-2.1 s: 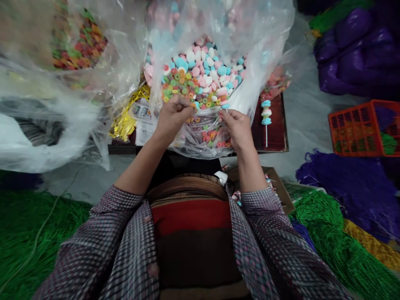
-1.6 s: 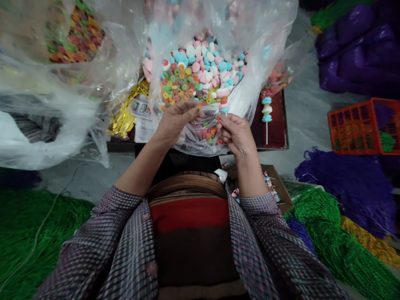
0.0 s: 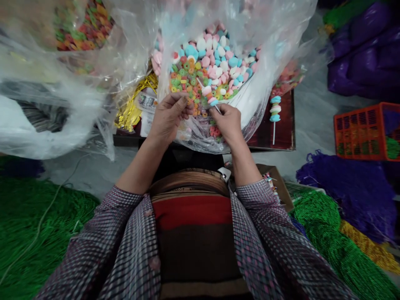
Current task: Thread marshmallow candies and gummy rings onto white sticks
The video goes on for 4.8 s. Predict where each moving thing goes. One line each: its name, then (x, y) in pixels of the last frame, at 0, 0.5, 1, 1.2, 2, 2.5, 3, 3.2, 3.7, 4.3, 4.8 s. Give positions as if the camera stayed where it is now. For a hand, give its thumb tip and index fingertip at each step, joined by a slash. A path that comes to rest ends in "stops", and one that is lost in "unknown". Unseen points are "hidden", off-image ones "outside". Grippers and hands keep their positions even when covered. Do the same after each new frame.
white stick with stacked candies: (209, 97) (225, 90) (217, 94) (217, 90) (214, 122) (213, 124) (215, 122) (214, 122) (207, 117) (209, 66) (227, 56)
orange gummy ring: (189, 102) (196, 103) (207, 109) (207, 108) (200, 97) (206, 103) (208, 101) (206, 103) (206, 102) (216, 66) (225, 37)
left hand: (187, 94)/(186, 98) (197, 96)/(193, 102) (208, 102)/(206, 107) (208, 103)/(205, 109) (202, 92)/(199, 92) (205, 102)/(203, 90) (205, 93)/(207, 93) (207, 91)/(205, 97) (209, 93)/(207, 101) (201, 99)/(200, 97) (204, 91)/(202, 89)
right hand: (208, 109)/(209, 116) (213, 101)/(216, 109) (209, 106)/(210, 111) (209, 106)/(210, 111) (220, 135)/(212, 141) (218, 135)/(211, 142) (217, 131)/(211, 140) (217, 133)/(211, 140) (208, 123)/(207, 137) (210, 70)/(213, 77) (218, 76)/(219, 80)

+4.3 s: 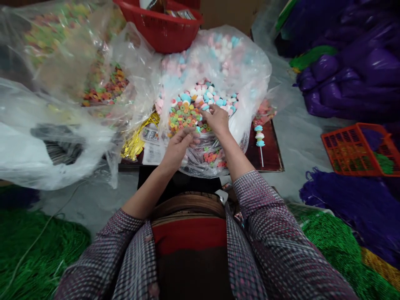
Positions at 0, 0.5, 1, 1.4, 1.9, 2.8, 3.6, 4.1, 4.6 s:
white stick with stacked candies: (202, 106) (215, 100) (220, 113) (210, 119) (212, 120) (208, 151) (203, 148) (202, 144) (199, 144)
orange gummy ring: (207, 108) (212, 89) (221, 100) (208, 107) (211, 108) (201, 142) (200, 139) (195, 135) (195, 134)
pink marshmallow: hidden (195, 129) (197, 130) (201, 136) (202, 137) (196, 133) (198, 133) (191, 131) (193, 130)
white marshmallow: hidden hidden (208, 129) (201, 133) (202, 134) (197, 131) (198, 130) (190, 128) (193, 126)
left hand: (195, 133)/(195, 130) (198, 126)/(196, 125) (197, 128)/(194, 131) (203, 135)/(198, 134) (203, 137)/(201, 132) (196, 128)/(194, 130) (200, 132)/(195, 129) (193, 129)/(190, 126) unknown
right hand: (203, 109)/(206, 113) (209, 113)/(210, 116) (209, 122)/(209, 130) (204, 126)/(206, 136) (201, 131)/(204, 136) (210, 160)/(207, 169) (203, 155)/(200, 165) (210, 154)/(208, 159) (206, 154)/(203, 160)

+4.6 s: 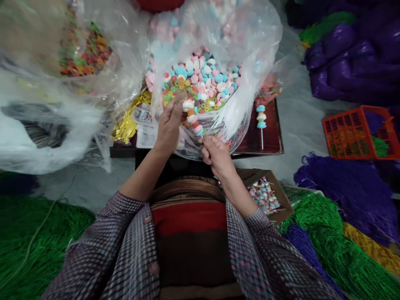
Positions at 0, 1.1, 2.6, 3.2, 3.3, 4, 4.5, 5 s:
white stick with stacked candies: (195, 124) (261, 117) hidden (253, 120) stops
white stick: hidden hidden (215, 117) (215, 120) (215, 121) (240, 124) (213, 102) (207, 100)
white marshmallow: (188, 103) (259, 106) hidden hidden hidden hidden (252, 109) (252, 109)
right hand: (203, 134)/(200, 142) (262, 130)/(260, 130) (223, 117)/(220, 117) (242, 113)/(232, 109) (241, 114)/(231, 110) (235, 111)/(230, 113) (211, 100)/(209, 101) (203, 103)/(203, 102)

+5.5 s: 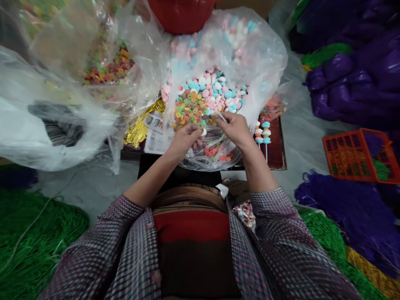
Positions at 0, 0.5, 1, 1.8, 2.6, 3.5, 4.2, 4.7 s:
white stick: (222, 118) (222, 107) (221, 126) (210, 139) (210, 143) (215, 123) stops
white marshmallow: (204, 132) (197, 128) (205, 128) (201, 126) (204, 132) (217, 126) (217, 122) (216, 122)
blue marshmallow: hidden (214, 107) (206, 130) hidden (204, 130) (216, 123) (217, 119) (215, 119)
left hand: (204, 130)/(200, 131) (198, 125)/(194, 127) (206, 123)/(201, 123) (202, 121)/(198, 125) (204, 133)/(204, 128) (200, 129)/(195, 131) (197, 127)/(192, 127) (205, 128)/(205, 130)
right hand: (213, 120)/(210, 123) (217, 112)/(216, 112) (205, 127)/(206, 131) (208, 144)/(199, 141) (206, 143)/(200, 150) (212, 129)/(213, 137) (209, 127)/(211, 133) (205, 127)/(204, 130)

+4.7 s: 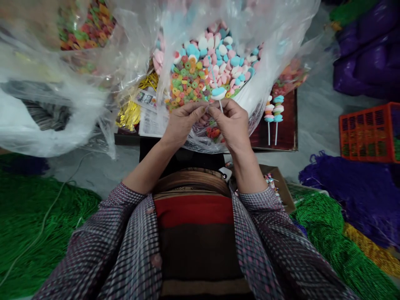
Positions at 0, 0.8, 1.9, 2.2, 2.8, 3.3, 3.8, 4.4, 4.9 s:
white stick: (219, 96) (212, 123) (221, 111) (231, 95) (233, 81) (218, 75) (224, 81) (215, 93) (215, 125)
white marshmallow: (219, 96) (214, 128) (221, 114) (231, 96) hidden hidden (223, 83) (215, 95) (217, 128)
blue marshmallow: (218, 92) (213, 124) (220, 110) (231, 93) (232, 77) (216, 71) (224, 78) (214, 91) (215, 125)
red gummy ring: (207, 108) (200, 100) (220, 104) hidden hidden hidden hidden hidden (212, 120)
pink marshmallow: hidden hidden hidden hidden hidden hidden (213, 96) (203, 106) (200, 99)
left hand: (206, 104)/(206, 107) (200, 97)/(198, 98) (203, 100)/(207, 102) (202, 112)/(199, 114) (200, 107)/(202, 109) (200, 100)/(200, 97) (202, 99)/(198, 100) (203, 104)/(204, 102) (201, 98)/(200, 96)
right hand: (206, 103)/(205, 106) (212, 132)/(208, 143) (220, 113)/(213, 124) (228, 95)/(224, 109) (224, 86)/(225, 98) (216, 82)/(216, 90) (217, 85)/(217, 101) (212, 97)/(210, 107) (217, 133)/(210, 137)

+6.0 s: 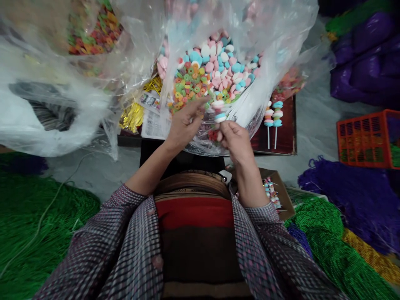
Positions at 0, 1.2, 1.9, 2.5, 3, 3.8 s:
white stick: (219, 114) (215, 100) (214, 99) (212, 125) (213, 125) (238, 81)
white marshmallow: (221, 120) (217, 106) (216, 106) (215, 131) (216, 131) (240, 88)
blue marshmallow: (220, 116) (216, 102) (215, 102) (214, 127) (214, 127) (240, 84)
red gummy ring: (219, 111) (214, 97) (213, 97) (211, 123) (213, 123) (238, 79)
white marshmallow: (218, 107) (213, 91) (211, 91) (209, 119) (211, 119) (237, 76)
pink marshmallow: (217, 103) (212, 87) (210, 88) (208, 115) (210, 116) (236, 73)
orange gummy ring: hidden (208, 112) (209, 113) (200, 106) (206, 110) (234, 68)
left hand: (201, 110)/(206, 103) (208, 110)/(204, 111) (211, 113)/(205, 115) (198, 99)/(198, 107) (207, 112)/(205, 107) (202, 113)/(204, 101)
right hand: (220, 117)/(216, 129) (208, 109)/(210, 119) (207, 110)/(213, 122) (215, 135)/(210, 144) (213, 133)/(207, 140) (234, 90)/(233, 99)

